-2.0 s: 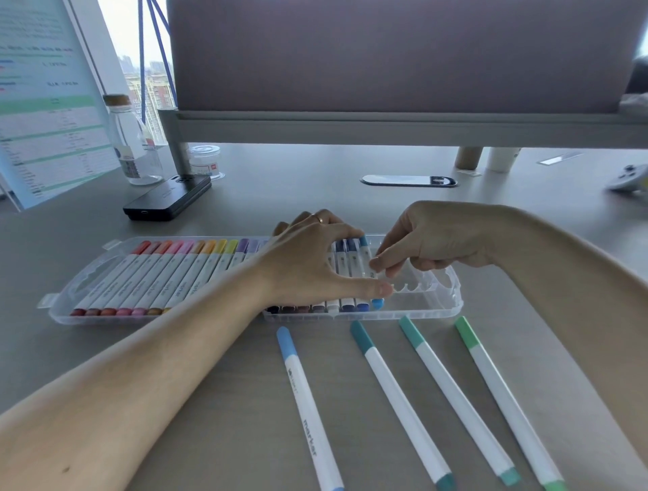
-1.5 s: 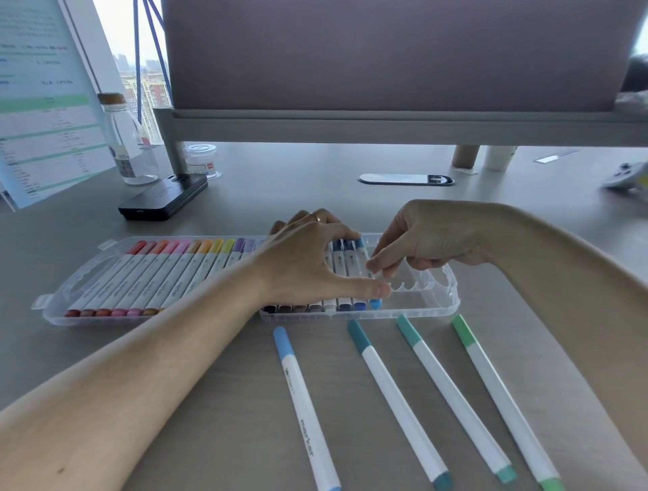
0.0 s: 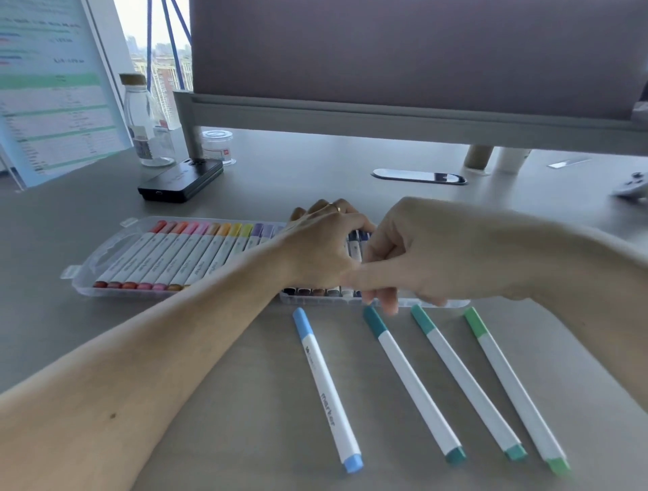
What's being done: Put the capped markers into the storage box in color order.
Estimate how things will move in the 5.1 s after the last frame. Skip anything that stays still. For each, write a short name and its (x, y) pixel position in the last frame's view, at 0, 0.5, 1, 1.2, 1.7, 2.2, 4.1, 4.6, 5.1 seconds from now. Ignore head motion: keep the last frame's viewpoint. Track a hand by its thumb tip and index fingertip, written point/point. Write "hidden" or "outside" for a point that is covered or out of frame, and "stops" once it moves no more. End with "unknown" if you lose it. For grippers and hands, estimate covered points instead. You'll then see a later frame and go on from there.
white marker with light blue cap: (327, 388) (347, 294) (366, 210) (374, 191) (385, 227) (377, 263) (368, 265) stops
white marker with dark teal cap: (413, 383) (413, 383) (413, 383) (413, 383) (413, 383) (413, 383) (413, 383) (413, 383) (405, 301)
left hand: (372, 269)/(372, 242) (378, 265)/(376, 227) (392, 272)/(362, 246) (402, 270)/(370, 247) (377, 256)/(362, 231) (400, 278)/(379, 221) (402, 286)/(374, 244) (389, 282)/(375, 238) (391, 288)/(372, 246)

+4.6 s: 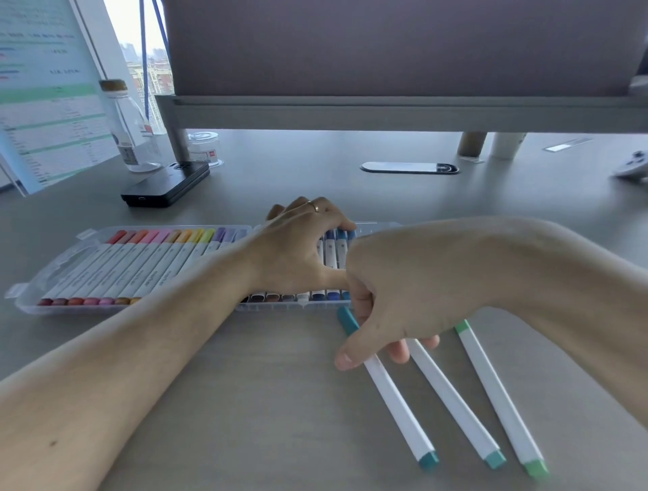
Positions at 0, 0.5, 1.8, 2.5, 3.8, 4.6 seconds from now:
white marker with dark teal cap: (387, 387) (378, 298) (366, 254) (362, 264) (357, 270) (357, 270)
left hand: (364, 279)/(357, 233) (368, 285)/(352, 242) (378, 286)/(362, 203) (379, 278)/(361, 228) (380, 274)/(359, 233) (378, 272)/(358, 232)

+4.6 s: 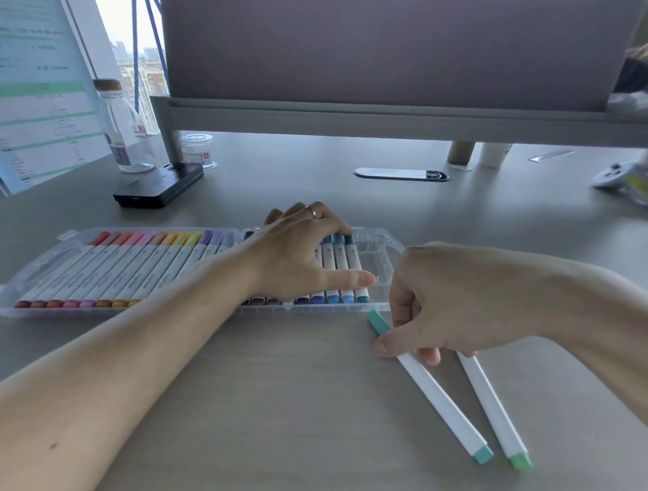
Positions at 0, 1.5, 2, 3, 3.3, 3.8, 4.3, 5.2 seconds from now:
white marker with turquoise cap: (429, 386) (373, 247) (366, 266) (366, 280) (366, 281) (366, 282) (365, 281) (390, 300)
white marker with green cap: (484, 390) (484, 390) (484, 390) (484, 390) (484, 390) (484, 390) (484, 390) (443, 291)
left hand: (372, 275)/(352, 236) (359, 240)/(353, 223) (379, 304)/(370, 213) (380, 295)/(364, 237) (381, 299)/(365, 241) (377, 299)/(364, 244) (375, 301)/(363, 245) (390, 302)/(366, 250)
right hand: (368, 344)/(417, 357) (364, 220)/(363, 233) (362, 239)/(364, 255) (360, 277)/(380, 284) (359, 280)/(378, 287) (359, 281)/(380, 287) (358, 274)/(383, 282) (434, 249)/(437, 277)

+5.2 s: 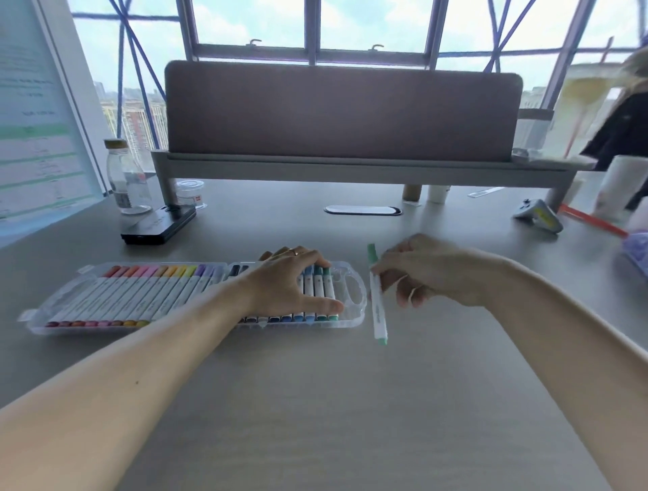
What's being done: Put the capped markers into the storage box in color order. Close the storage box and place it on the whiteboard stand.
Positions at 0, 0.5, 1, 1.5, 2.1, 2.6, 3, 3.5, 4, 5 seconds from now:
clear plastic marker storage box: (213, 297) (213, 297) (213, 297) (213, 297) (213, 297) (213, 297) (213, 297) (213, 297) (213, 297) (211, 310)
white marker with green cap: (377, 295) (357, 256) (351, 280) (353, 293) (352, 298) (352, 301) (350, 300) (348, 298) (358, 306) (265, 409)
left hand: (344, 306)/(329, 271) (342, 307)/(331, 272) (353, 270)/(346, 233) (367, 328)/(356, 244) (367, 327)/(353, 263) (366, 327)/(353, 273) (366, 329)/(352, 276) (366, 328)/(352, 276) (365, 327)/(350, 278) (110, 308)/(84, 286)
right hand: (371, 267)/(374, 286) (363, 239)/(353, 243) (355, 261)/(345, 273) (351, 277)/(352, 289) (348, 291)/(361, 295) (349, 297)/(363, 299) (348, 298)/(362, 301) (348, 300)/(363, 303) (349, 301)/(364, 299) (329, 349)/(355, 293)

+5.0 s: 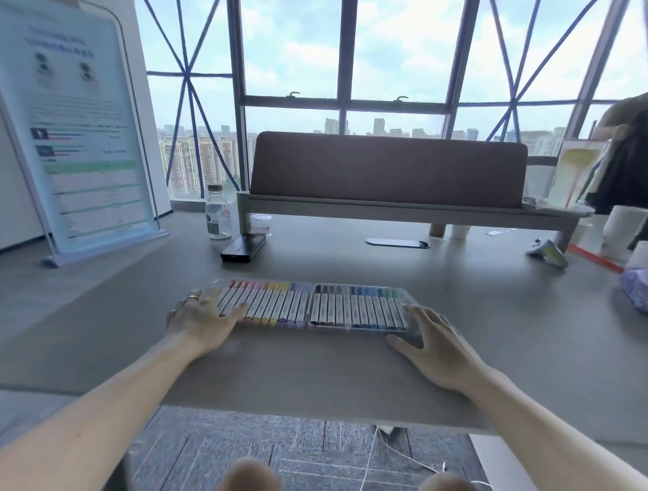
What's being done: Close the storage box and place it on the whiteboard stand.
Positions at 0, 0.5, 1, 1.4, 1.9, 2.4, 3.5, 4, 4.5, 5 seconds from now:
clear plastic marker storage box: (309, 306) (313, 299) (337, 289) (367, 298) (357, 285) (353, 282) (355, 279) (354, 279) (351, 277) (354, 271)
left hand: (242, 301)/(217, 288) (216, 243)/(211, 238) (317, 196)/(320, 201) (368, 273)/(378, 265) (337, 306)/(350, 304) (341, 304)/(341, 303) (338, 294)/(345, 294) (346, 298)/(345, 299) (337, 294)/(336, 297) (343, 282)/(342, 285)
right hand: (389, 334)/(403, 302) (387, 333)/(407, 298) (387, 342)/(401, 313) (385, 352)/(399, 325) (386, 338)/(394, 306) (370, 304)/(365, 305) (368, 298)/(369, 300) (366, 298)/(368, 300) (376, 299)/(363, 292) (373, 279)/(384, 269)

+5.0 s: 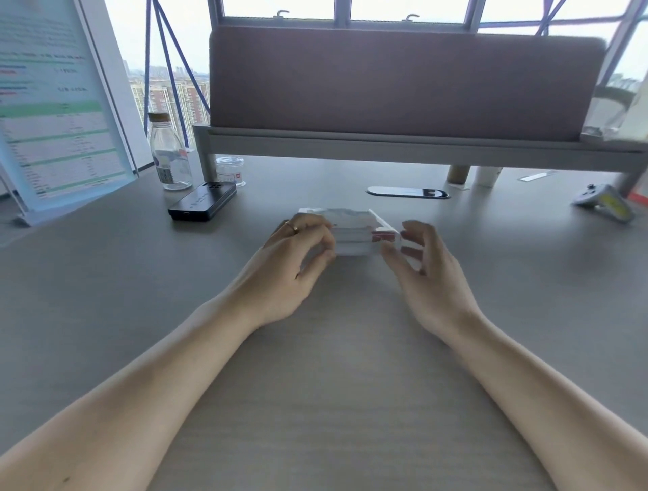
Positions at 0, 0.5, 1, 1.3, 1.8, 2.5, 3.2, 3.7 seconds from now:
clear plastic marker storage box: (349, 231) (369, 241) (353, 248) (349, 250) (304, 279) hidden hidden hidden
left hand: (331, 250)/(331, 254) (364, 267)/(367, 255) (307, 238)/(305, 242) (304, 249)/(296, 240) (249, 288)/(232, 265) unknown
right hand: (378, 244)/(394, 228) (389, 250)/(386, 245) (403, 234)/(393, 250) (402, 232)/(402, 271) (366, 273)/(366, 264) unknown

